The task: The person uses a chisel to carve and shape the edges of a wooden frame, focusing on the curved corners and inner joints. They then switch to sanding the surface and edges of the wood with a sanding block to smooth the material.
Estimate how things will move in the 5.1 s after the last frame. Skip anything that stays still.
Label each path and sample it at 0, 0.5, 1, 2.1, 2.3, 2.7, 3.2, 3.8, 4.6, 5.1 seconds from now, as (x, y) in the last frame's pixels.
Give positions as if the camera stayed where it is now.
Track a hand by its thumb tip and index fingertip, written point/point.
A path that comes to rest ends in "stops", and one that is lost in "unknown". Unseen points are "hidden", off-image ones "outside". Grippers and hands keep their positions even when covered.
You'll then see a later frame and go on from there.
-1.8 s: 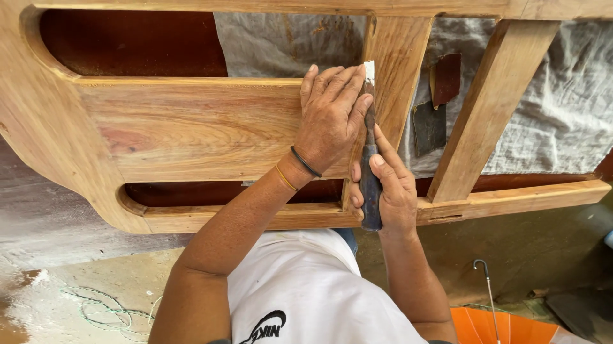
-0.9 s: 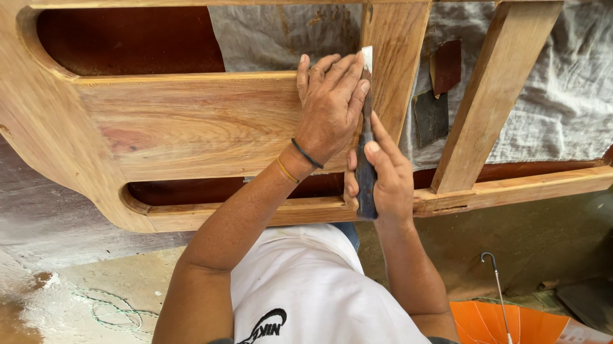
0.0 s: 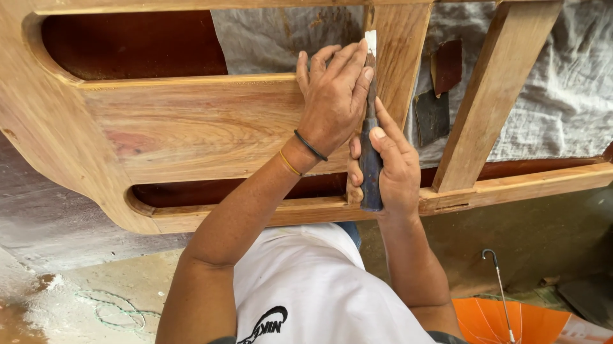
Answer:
metal chisel with dark handle: (371, 120) (372, 124) (372, 128) (392, 124) (389, 122) (389, 114) (395, 112) (393, 107) (393, 98) (391, 97)
left hand: (368, 72)/(367, 45) (369, 74)/(367, 48) (370, 74)/(369, 49) (368, 82)/(362, 75) (372, 78)/(361, 78) (374, 69)/(358, 84) (376, 70)/(357, 80) (378, 63)/(357, 76) (378, 58)/(358, 72) (377, 55)/(358, 69)
right hand: (375, 133)/(377, 98) (377, 136)/(379, 100) (377, 138)/(379, 102) (392, 141)/(397, 116) (387, 138)/(390, 112) (389, 130)/(392, 106) (397, 127)/(398, 103) (396, 125)/(398, 97) (394, 120)/(398, 91) (392, 119)/(396, 89)

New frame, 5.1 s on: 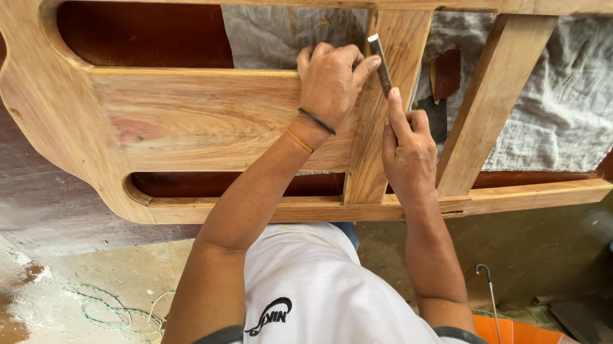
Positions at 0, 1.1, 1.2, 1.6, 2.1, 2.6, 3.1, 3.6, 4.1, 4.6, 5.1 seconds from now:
metal chisel with dark handle: (391, 99) (389, 90) (408, 103) (421, 115) (433, 130) (438, 138) (433, 139) (404, 122) (396, 167) stops
reddish-brown folded sandpaper: (446, 75) (446, 75) (446, 75) (446, 75) (446, 75) (446, 75) (446, 75) (446, 75) (453, 64) (361, 65) (354, 70)
left hand: (379, 58)/(360, 71) (378, 58)/(359, 73) (375, 57)/(362, 71) (372, 51)/(358, 54) (347, 79)/(349, 83) (275, 102)/(256, 72) (405, 118)/(375, 60) (399, 85)/(377, 31) (337, 98)/(319, 63) (286, 84)/(265, 72) (283, 85)/(262, 74)
right hand: (391, 121)/(396, 91) (390, 119)/(400, 88) (404, 127)/(418, 100) (416, 138)/(431, 115) (429, 152)/(426, 141) (430, 157)/(430, 145) (431, 152)/(432, 138) (415, 135)/(417, 126) (456, 78)/(454, 70) (371, 85)/(358, 59) (355, 76)/(350, 58)

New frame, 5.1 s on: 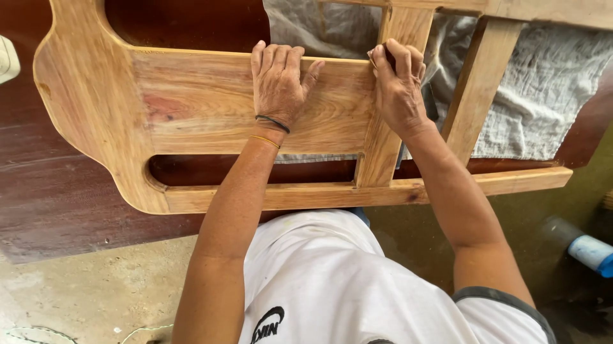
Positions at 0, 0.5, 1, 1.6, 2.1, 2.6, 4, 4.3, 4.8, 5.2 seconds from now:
reddish-brown folded sandpaper: (375, 54) (378, 21) (378, 25) (380, 25) (374, 54) (374, 21) (509, 18) (447, 60) (379, 64) (378, 59)
left hand: (322, 60)/(301, 53) (321, 61)/(300, 52) (321, 61)/(299, 53) (322, 61)/(299, 53) (322, 60)/(299, 52) (322, 61)/(300, 52) (364, 66)/(352, 37) (377, 91)/(367, 90) (363, 71)/(344, 48) (360, 71)/(342, 49)
right hand: (379, 57)/(379, 39) (382, 37)/(377, 22) (379, 37)/(378, 25) (382, 37)/(378, 23) (374, 58)/(374, 43) (383, 37)/(376, 24) (512, 27)/(507, 7) (451, 66)/(444, 54) (382, 63)/(382, 45) (383, 57)/(384, 41)

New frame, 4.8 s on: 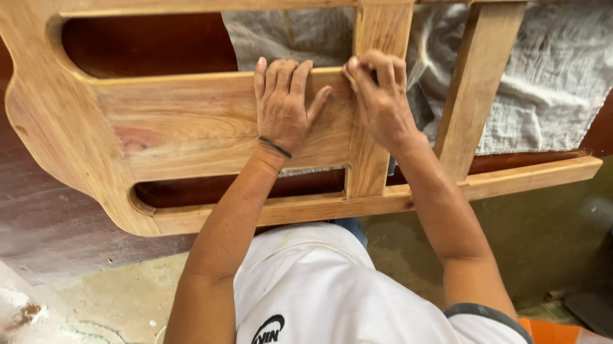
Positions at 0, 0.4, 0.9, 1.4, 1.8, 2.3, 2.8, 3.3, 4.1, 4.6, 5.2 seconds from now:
reddish-brown folded sandpaper: (352, 74) (351, 67) (356, 27) (362, 18) (343, 23) (344, 22) (355, 19) (355, 18) (358, 18) (360, 4) outside
left hand: (330, 87)/(308, 62) (326, 87)/(306, 64) (325, 86)/(304, 65) (326, 82)/(304, 63) (328, 81)/(304, 63) (327, 79)/(304, 64) (325, 78)/(304, 65) (325, 78)/(304, 64) (324, 77)/(306, 64) (327, 75)/(309, 64) (382, 57)/(360, 16)
right hand: (351, 75)/(347, 57) (354, 68)/(351, 52) (354, 32)/(347, 20) (359, 34)/(349, 22) (344, 35)/(350, 29) (349, 32)/(339, 20) (358, 30)/(345, 21) (352, 37)/(342, 24) (353, 36)/(342, 22) (365, 30)/(342, 17) outside

